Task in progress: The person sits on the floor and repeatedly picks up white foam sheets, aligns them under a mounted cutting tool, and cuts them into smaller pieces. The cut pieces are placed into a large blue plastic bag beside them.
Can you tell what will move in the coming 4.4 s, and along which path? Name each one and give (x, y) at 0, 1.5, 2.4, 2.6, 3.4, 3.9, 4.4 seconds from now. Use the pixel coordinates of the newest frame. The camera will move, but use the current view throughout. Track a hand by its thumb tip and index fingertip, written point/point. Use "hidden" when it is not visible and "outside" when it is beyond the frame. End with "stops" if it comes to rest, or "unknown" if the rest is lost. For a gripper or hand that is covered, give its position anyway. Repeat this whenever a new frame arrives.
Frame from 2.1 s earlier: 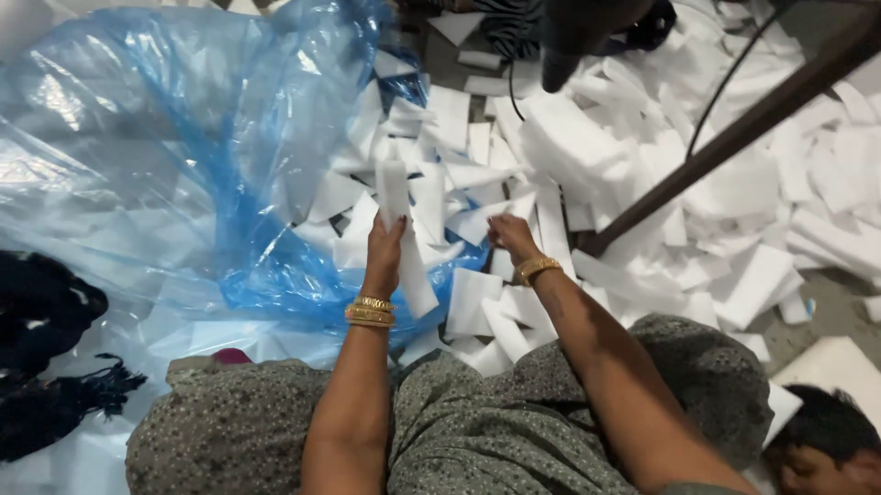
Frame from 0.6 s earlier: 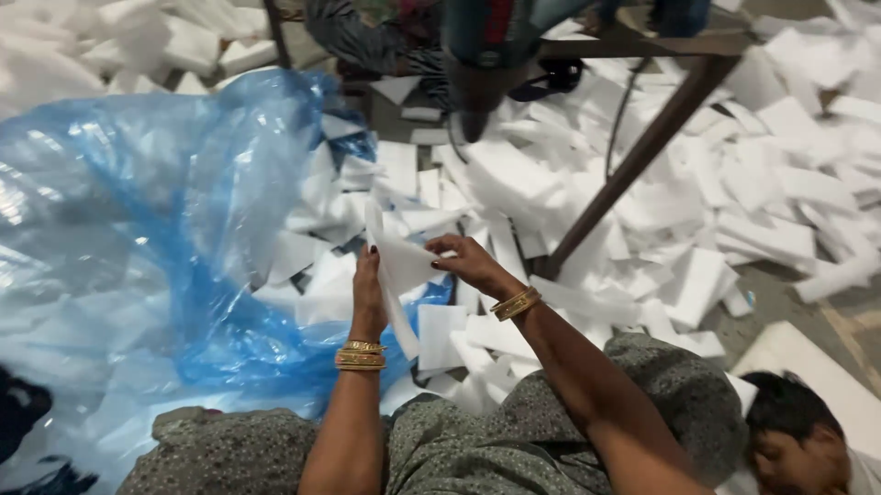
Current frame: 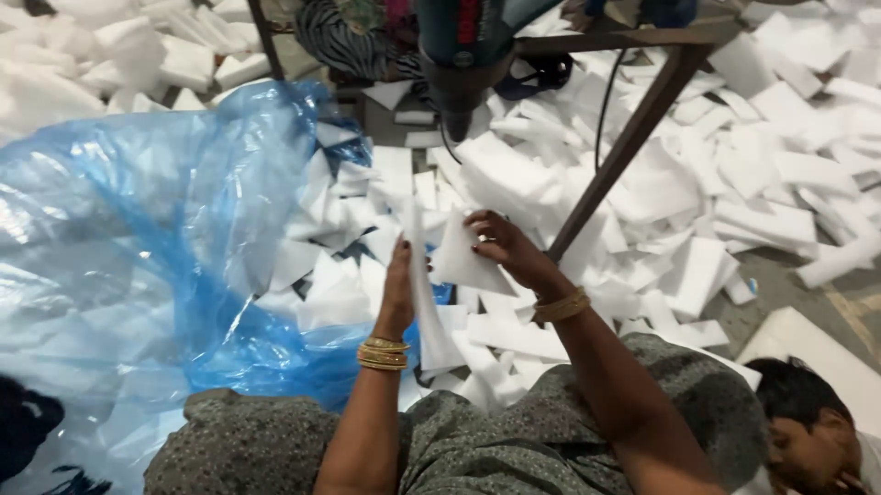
long white foam strip: (423, 286) (461, 233) (465, 309) (463, 309) (373, 254) (292, 284) (299, 280)
white foam triangle: (465, 258) (502, 212) (494, 256) (493, 258) (404, 259) (340, 275) (345, 276)
left hand: (406, 248)/(412, 231) (440, 185)/(463, 174) (448, 256)/(442, 221) (446, 261)/(436, 222) (340, 252)/(349, 239) (269, 269)/(256, 256) (268, 263)/(260, 250)
right hand: (471, 250)/(464, 226) (491, 186)/(478, 170) (491, 236)/(471, 209) (486, 233)/(472, 216) (414, 265)/(397, 253) (412, 258)/(408, 243) (398, 304)/(392, 288)

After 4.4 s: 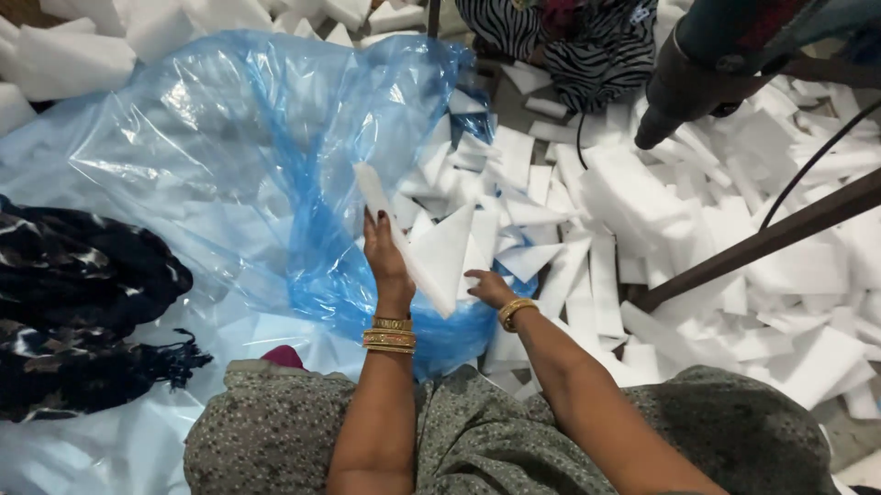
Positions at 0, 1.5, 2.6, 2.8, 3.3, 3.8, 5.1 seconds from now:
long white foam strip: (401, 241) (533, 296) (553, 301) (567, 269) (592, 238) (569, 316) (554, 313)
white foam triangle: (443, 250) (555, 335) (582, 343) (598, 309) (625, 285) (602, 352) (587, 347)
white foam triangle: (479, 247) (602, 264) (606, 285) (617, 252) (644, 215) (629, 293) (614, 293)
left hand: (381, 215)/(373, 200) (537, 266)/(539, 236) (553, 261)/(559, 237) (564, 222)/(579, 205) (588, 178)/(615, 174) (575, 272)/(573, 235) (576, 289)/(560, 236)
right hand: (467, 291)/(465, 273) (617, 269)/(617, 240) (605, 260)/(597, 240) (614, 232)/(607, 211) (644, 190)/(630, 166) (623, 263)/(616, 236) (608, 265)/(598, 233)

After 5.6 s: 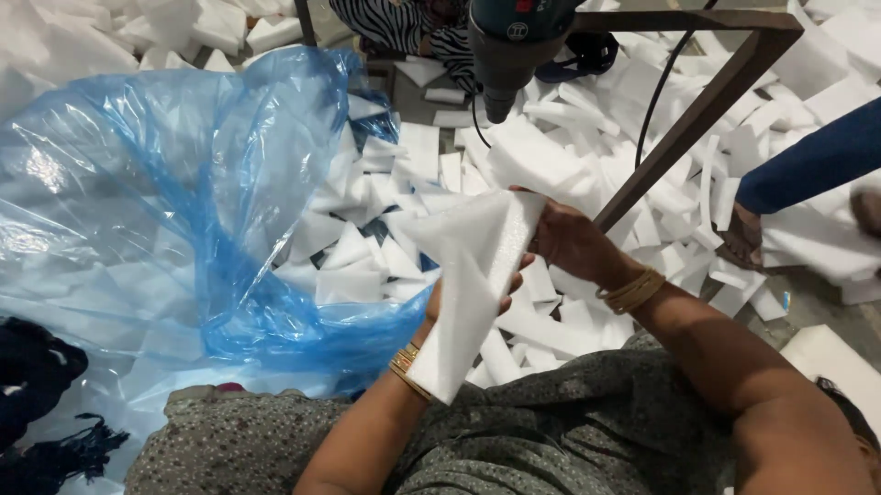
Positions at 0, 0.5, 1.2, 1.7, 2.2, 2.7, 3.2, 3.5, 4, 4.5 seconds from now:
long white foam strip: (479, 296) (521, 242) (517, 262) (508, 222) (488, 165) (531, 260) (527, 273) (521, 275) (495, 244) (518, 233)
white foam triangle: (454, 289) (476, 262) (489, 293) (478, 259) (460, 204) (502, 294) (497, 310) (490, 308) (486, 270) (482, 233)
white foam triangle: (457, 234) (497, 207) (496, 242) (488, 202) (466, 141) (513, 231) (508, 241) (503, 244) (497, 264) (491, 283)
left hand: (470, 254)/(512, 241) (424, 242)/(423, 224) (485, 252)/(477, 212) (477, 208)/(473, 173) (457, 141)/(452, 107) (510, 239)/(502, 198) (506, 259)/(500, 213) (501, 261)/(496, 213) (440, 223)/(445, 204) (480, 259)/(460, 198)
right hand: (551, 209)/(510, 194) (562, 184)/(564, 163) (515, 208)/(495, 208) (511, 167)/(490, 181) (510, 86)/(465, 100) (536, 206)/(516, 187) (527, 220)/(508, 195) (523, 222)/(504, 191) (493, 276)/(492, 218) (540, 209)/(528, 184)

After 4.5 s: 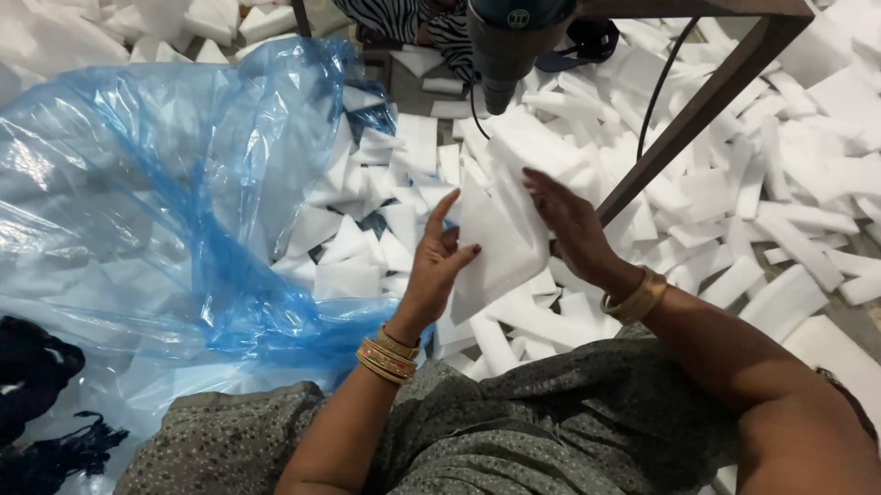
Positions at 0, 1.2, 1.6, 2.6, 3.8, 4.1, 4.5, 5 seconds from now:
long white foam strip: (515, 227) (508, 182) (490, 144) (529, 268) (183, 115) (93, 75) stops
white foam triangle: (479, 227) (479, 180) (461, 134) (507, 246) hidden hidden hidden hidden
white foam triangle: (487, 278) (473, 233) (459, 190) (501, 307) hidden hidden hidden hidden
long white foam strip: hidden hidden hidden hidden (528, 316) (528, 316) (508, 311) (480, 268)
flat white foam piece: (347, 281) (347, 281) (347, 281) (347, 281) (347, 281) (347, 281) (352, 280) (394, 224)
left hand: (476, 253)/(457, 191) (483, 205)/(472, 140) (467, 160)/(450, 92) (519, 280)/(503, 211) (274, 169)/(264, 154) (353, 280)/(341, 263) (346, 276)/(349, 277) (374, 221)/(375, 217)
right hand: (537, 203)/(526, 178) (513, 129)/(486, 137) (505, 80)/(472, 84) (528, 205)/(497, 194) (512, 284)/(508, 272) (520, 289)/(512, 269) (501, 314)/(488, 292) (475, 226)/(476, 212)

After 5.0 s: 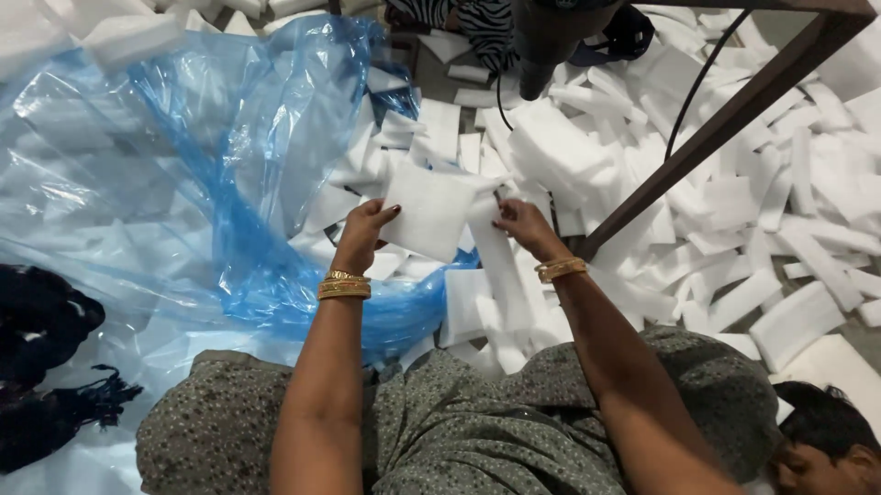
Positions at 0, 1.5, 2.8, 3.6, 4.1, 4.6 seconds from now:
long white foam strip: (498, 264) (496, 299) (467, 266) (454, 272) (443, 253) (452, 265)
flat white foam piece: (428, 210) (476, 253) (449, 233) (452, 218) (468, 223) (481, 229)
left hand: (394, 209)/(395, 205) (466, 257)/(457, 236) (437, 219)/(442, 226) (430, 206)/(435, 188) (430, 207)/(441, 188) (438, 201)/(446, 181)
right hand: (494, 222)/(495, 208) (479, 251)/(494, 249) (492, 222)/(487, 209) (461, 221)/(463, 203) (477, 220)/(471, 190) (487, 222)/(478, 191)

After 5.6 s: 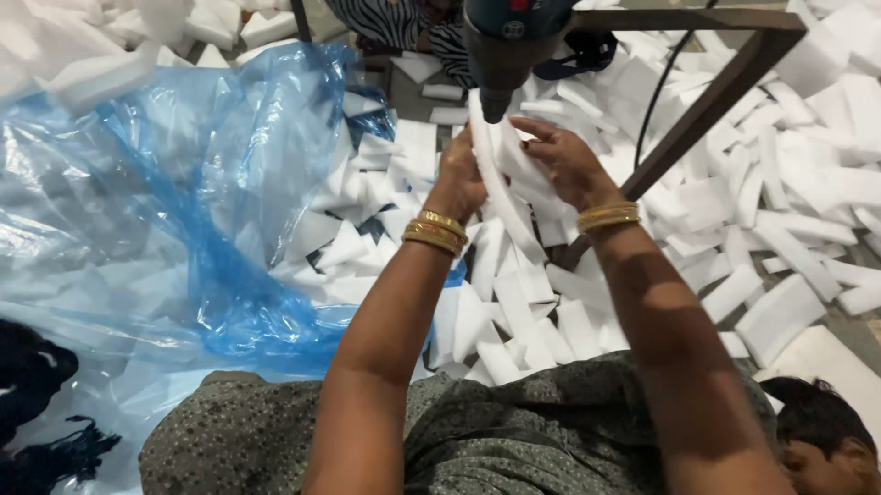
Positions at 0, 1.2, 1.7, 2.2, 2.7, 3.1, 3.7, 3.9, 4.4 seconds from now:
long white foam strip: (498, 186) (479, 282) (394, 270) (378, 248) (364, 269) (402, 277) (411, 284) (417, 277) (449, 279)
flat white foam piece: (530, 176) (508, 246) (422, 260) (420, 257) (398, 283) (435, 284) (439, 289) (443, 292) (484, 295)
white foam triangle: hidden hidden hidden (462, 237) (452, 223) (436, 213) (432, 231) (440, 236) (477, 236)
left hand: (477, 120)/(499, 115) (461, 221)/(458, 186) (371, 211)/(377, 203) (360, 206)/(360, 185) (358, 229)/(355, 218) (393, 232)/(384, 216) (394, 235)/(383, 211) (404, 228)/(391, 205) (435, 230)/(433, 205)
right hand: (524, 148)/(510, 121) (508, 232)/(495, 197) (441, 262)/(428, 256) (471, 315)/(470, 282) (469, 231)/(472, 218) (452, 226)/(474, 178) (461, 245)/(462, 220) (469, 249)/(467, 227) (505, 245)/(484, 208)

